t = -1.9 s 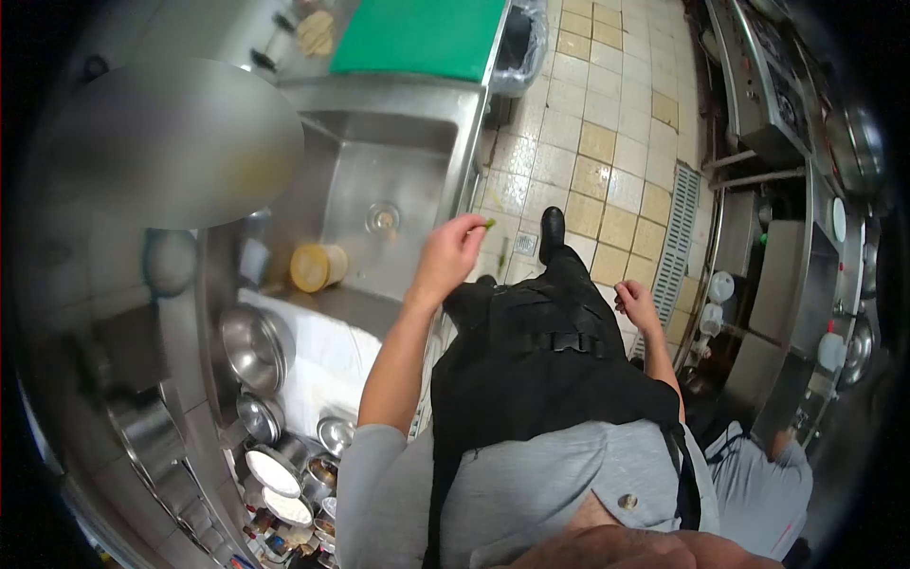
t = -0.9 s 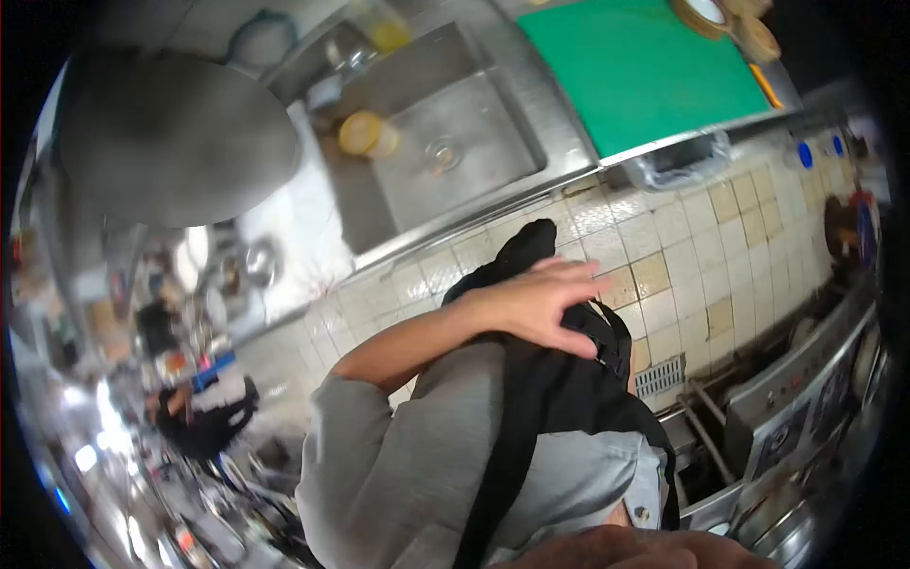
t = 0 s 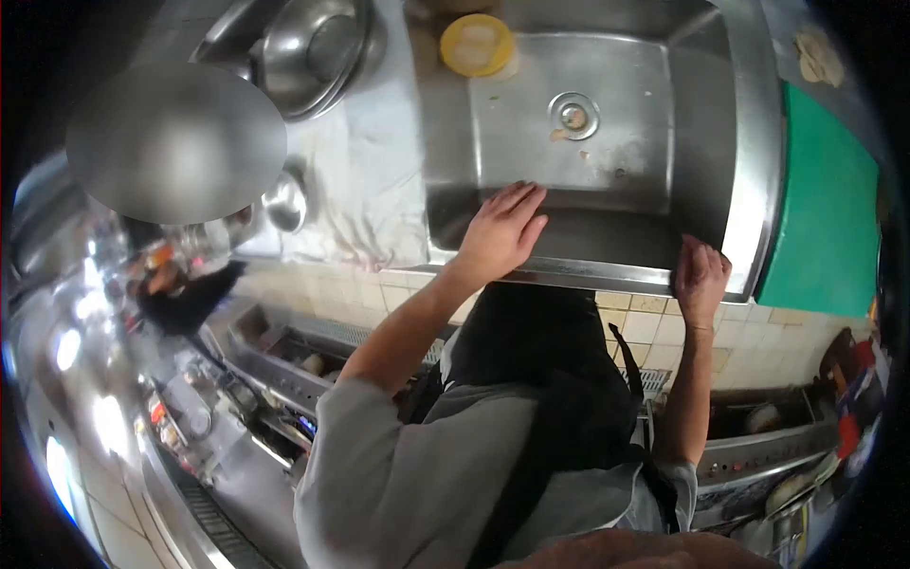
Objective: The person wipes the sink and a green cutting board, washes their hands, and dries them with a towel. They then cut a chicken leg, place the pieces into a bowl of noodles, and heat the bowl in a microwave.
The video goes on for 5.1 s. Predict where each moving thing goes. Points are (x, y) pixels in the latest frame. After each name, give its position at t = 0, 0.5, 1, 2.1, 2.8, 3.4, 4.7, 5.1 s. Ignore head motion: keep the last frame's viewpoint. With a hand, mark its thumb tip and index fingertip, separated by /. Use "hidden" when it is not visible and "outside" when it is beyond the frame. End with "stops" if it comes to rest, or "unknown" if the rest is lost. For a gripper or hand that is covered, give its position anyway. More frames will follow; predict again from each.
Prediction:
round metal sink strainer: (573, 117) (573, 117) (573, 117) (573, 117) (573, 117) (573, 117) (575, 116) (606, 172)
left hand: (539, 222)/(531, 193) (634, 216)/(636, 211) (571, 130)/(565, 105) (610, 101)/(602, 71) (625, 128)/(636, 122) (596, 80)/(603, 70) (568, 109)/(562, 83) (603, 163)/(601, 150)
right hand: (689, 249)/(688, 235) (695, 248)/(696, 236) (695, 249)/(697, 236) (699, 259)/(703, 243) (702, 258)/(708, 244) (704, 261)/(709, 248) (708, 259)/(711, 246) (704, 253)/(714, 240)

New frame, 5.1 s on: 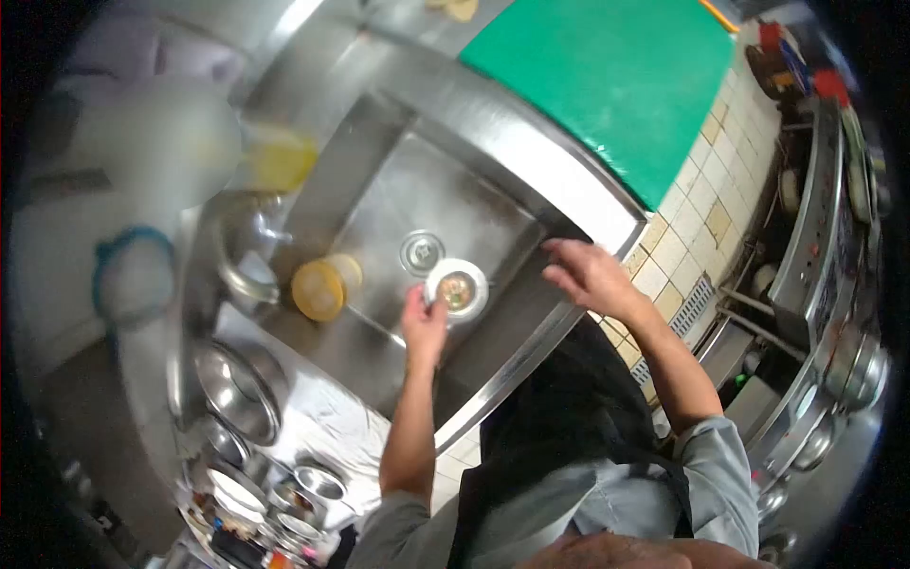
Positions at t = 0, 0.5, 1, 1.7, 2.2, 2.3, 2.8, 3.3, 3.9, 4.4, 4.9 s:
round metal sink strainer: (456, 290) (675, 268) (711, 191) (744, 166) (592, 194) (507, 219) (350, 291) hidden hidden hidden (423, 264)
curved metal faucet: (232, 270) (232, 270) (232, 270) (232, 270) (227, 227) (214, 268) (231, 260) stops
left hand: (443, 295)/(435, 285) (673, 270)/(671, 241) (504, 317)/(480, 299) (313, 216)/(315, 221) (256, 233)/(266, 226) (261, 250)/(274, 238) (344, 300)/(339, 293) (375, 266)/(370, 258) (363, 261)/(357, 256) (364, 270)/(361, 263) (419, 293)/(408, 292)
right hand: (552, 273)/(553, 248) (687, 276)/(676, 252) (722, 190)/(718, 185) (756, 173)/(752, 168) (614, 189)/(601, 164) (510, 215)/(501, 189) (348, 287)/(335, 272) (323, 295)/(325, 291) (307, 308)/(311, 301) (317, 319)/(318, 311) (342, 283)/(343, 277)

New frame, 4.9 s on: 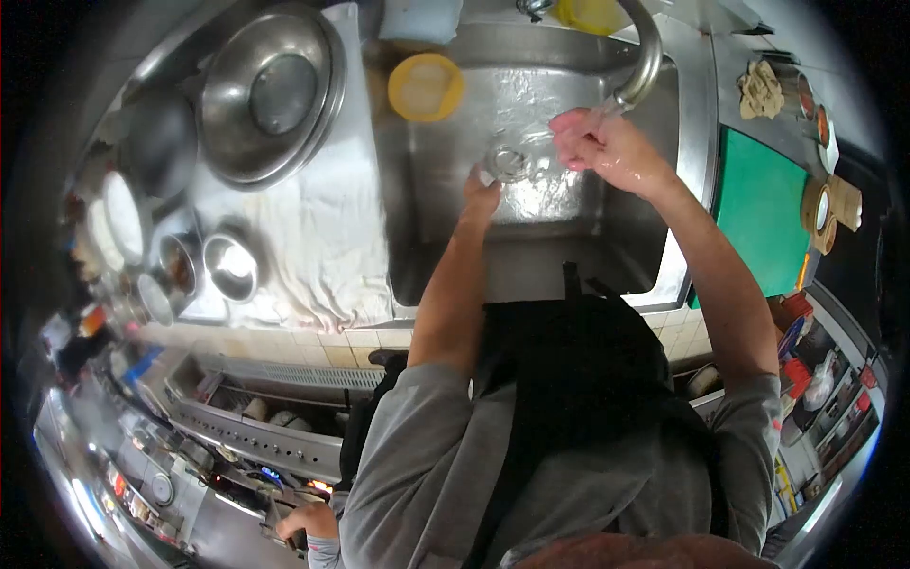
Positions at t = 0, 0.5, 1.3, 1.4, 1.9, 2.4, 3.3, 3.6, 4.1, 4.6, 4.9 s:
beige wiping cloth: (759, 90) (759, 90) (759, 90) (759, 90) (759, 90) (759, 90) (759, 90) (759, 90) (768, 94) (799, 139) (776, 123)
left hand: (491, 178)/(480, 167) (487, 80)/(471, 52) (529, 144)/(535, 121) (511, 181)/(514, 165) (521, 307)/(505, 281) (826, 350)/(830, 282) unknown
right hand: (563, 138)/(553, 129) (560, 61)/(543, 17) (679, 209)/(676, 187) (712, 187)/(711, 167) unknown

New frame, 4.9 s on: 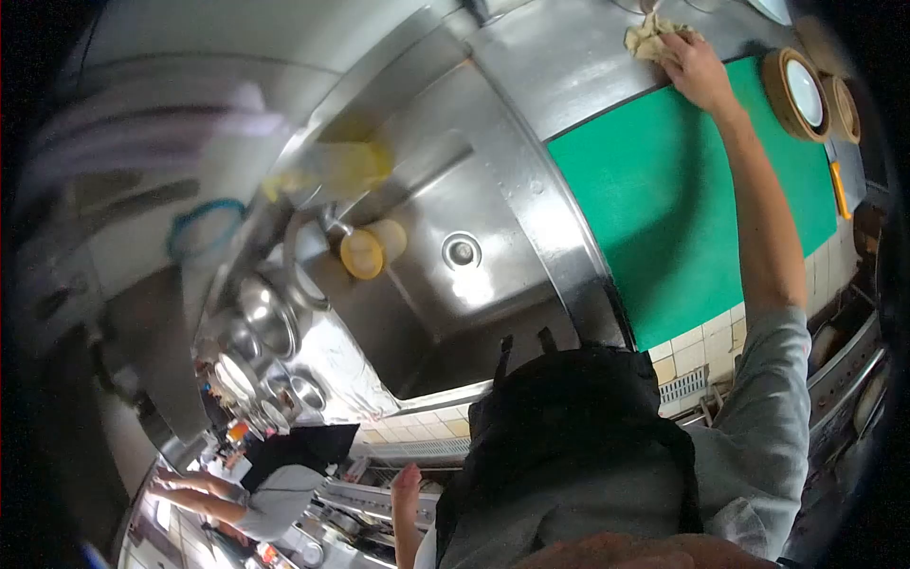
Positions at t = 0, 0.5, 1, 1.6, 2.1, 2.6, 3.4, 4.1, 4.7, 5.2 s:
beige wiping cloth: (655, 38) (459, 94) (469, 133) (564, 371) (401, 413) (578, 369) (641, 256) (798, 288) (716, 78) (660, 257)
left hand: (413, 472)/(410, 464) (447, 485)/(447, 479) (471, 494)/(475, 489) (439, 464)/(441, 453) (366, 425)/(357, 422) (367, 422)/(358, 417) (457, 447)/(443, 440) (489, 449)/(479, 443) (537, 497)/(531, 494) (518, 474)/(513, 467)
right hand: (667, 59)/(663, 36) (456, 116)/(439, 98) (475, 154)/(452, 146) (566, 404)/(549, 396) (415, 433)/(404, 431) (589, 402)/(584, 392) (669, 283)/(667, 252) (817, 321)/(823, 301) (735, 114)/(749, 83) (689, 289)/(680, 286)

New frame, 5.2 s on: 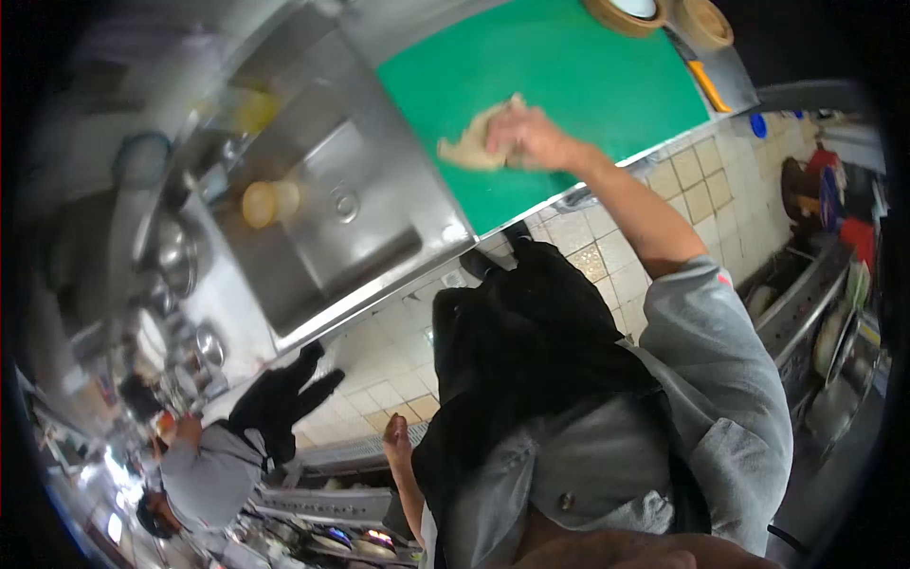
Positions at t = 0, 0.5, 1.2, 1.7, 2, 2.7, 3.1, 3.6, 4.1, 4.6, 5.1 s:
beige wiping cloth: (479, 139) (633, 67) (637, 218) (427, 249) (352, 319) (310, 338) (328, 252) (332, 143) (292, 130) (274, 212) (270, 212)
left hand: (401, 419)/(399, 415) (412, 421)/(412, 420) (450, 422)/(454, 422) (450, 417)/(448, 412) (449, 416)/(451, 410) (374, 439)/(378, 434) (365, 431)/(370, 428) (361, 440)/(364, 441) (358, 457)/(366, 462) (259, 360)/(268, 355) (221, 155)/(238, 155)
right hand: (511, 158)/(494, 151) (657, 83)/(654, 62) (659, 203)/(642, 197) (459, 230)/(432, 228) (365, 306)/(344, 307) (327, 334)/(312, 334) (333, 255)/(326, 242) (336, 135)/(336, 134) (280, 141)/(284, 134) (272, 216)/(271, 206) (263, 210)/(269, 197)

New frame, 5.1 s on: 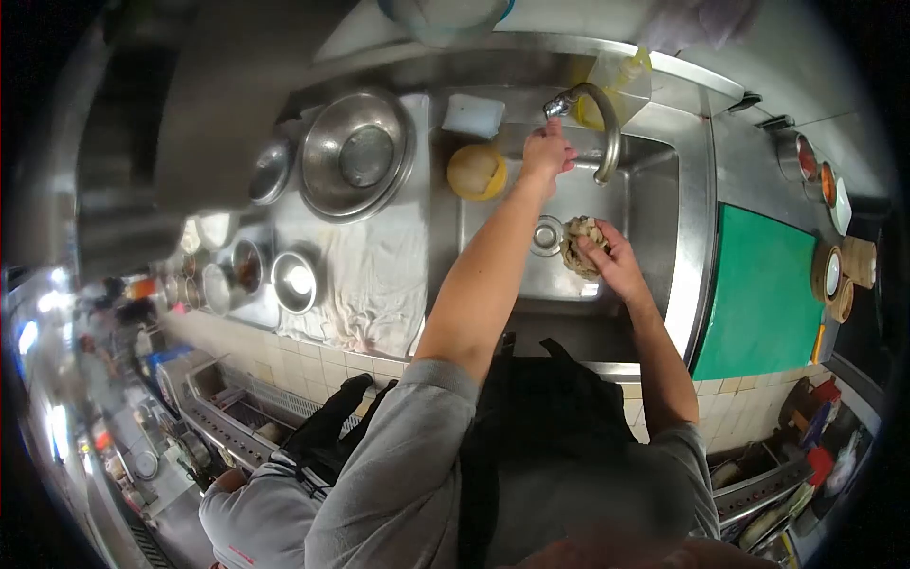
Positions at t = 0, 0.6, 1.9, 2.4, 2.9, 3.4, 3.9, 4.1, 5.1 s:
beige wiping cloth: (583, 245) (543, 205) (609, 240) (588, 259) (517, 282) (562, 296) (558, 318) (557, 296) (543, 306)
left hand: (555, 117)/(566, 135) (512, 183)/(558, 182) (566, 169)/(553, 128) (570, 207)/(593, 216) (511, 267)/(515, 245) (547, 278)/(511, 259) (581, 360)/(569, 315) (571, 312)/(557, 284) (553, 300)/(559, 288)
right hand: (583, 239)/(583, 223) (546, 197)/(543, 181) (622, 241)/(605, 233) (579, 268)/(578, 237) (527, 316)/(516, 250) (561, 311)/(547, 284) (543, 338)/(543, 319) (539, 331)/(542, 320) (549, 335)/(541, 309)

